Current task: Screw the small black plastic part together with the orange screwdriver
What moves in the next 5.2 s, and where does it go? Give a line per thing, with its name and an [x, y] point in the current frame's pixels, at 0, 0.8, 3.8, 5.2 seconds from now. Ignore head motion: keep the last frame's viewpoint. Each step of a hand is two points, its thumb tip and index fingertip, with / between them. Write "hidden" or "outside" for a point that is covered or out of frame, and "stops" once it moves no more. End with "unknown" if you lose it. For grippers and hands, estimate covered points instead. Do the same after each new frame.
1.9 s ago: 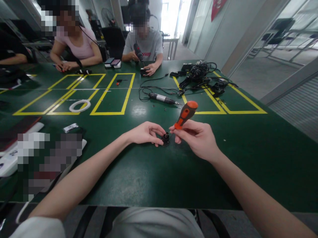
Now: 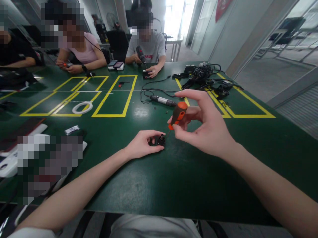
small black plastic part: [160, 140] [161, 140] [154, 144] [161, 137]
right hand: [171, 127]/[169, 99] [177, 113]/[171, 112] [179, 114]/[175, 105] [182, 110]/[169, 104]

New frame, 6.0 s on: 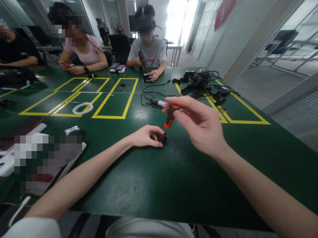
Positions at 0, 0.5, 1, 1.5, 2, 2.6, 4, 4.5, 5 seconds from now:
orange and black screwdriver: [169, 119] [165, 115] [163, 119] [159, 118] [159, 113] [161, 114] stops
left hand: [163, 147]/[165, 139] [166, 147]/[168, 138] [173, 107]/[185, 96] [174, 98]/[167, 108] [174, 94]/[163, 98] [177, 98]/[165, 100] [176, 99]/[161, 98] [176, 98]/[166, 98] [175, 99]/[169, 102]
right hand: [172, 112]/[161, 108] [168, 104]/[156, 99] [165, 106]/[162, 103] [164, 142]/[161, 135] stops

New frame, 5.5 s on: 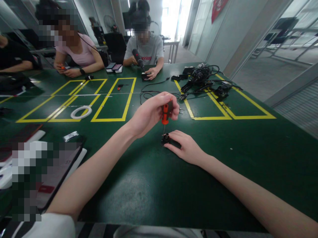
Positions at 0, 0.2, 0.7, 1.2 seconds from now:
left hand: [177, 94]/[174, 106] [182, 101]/[166, 103] [183, 101]/[168, 103] [182, 101]/[178, 107]

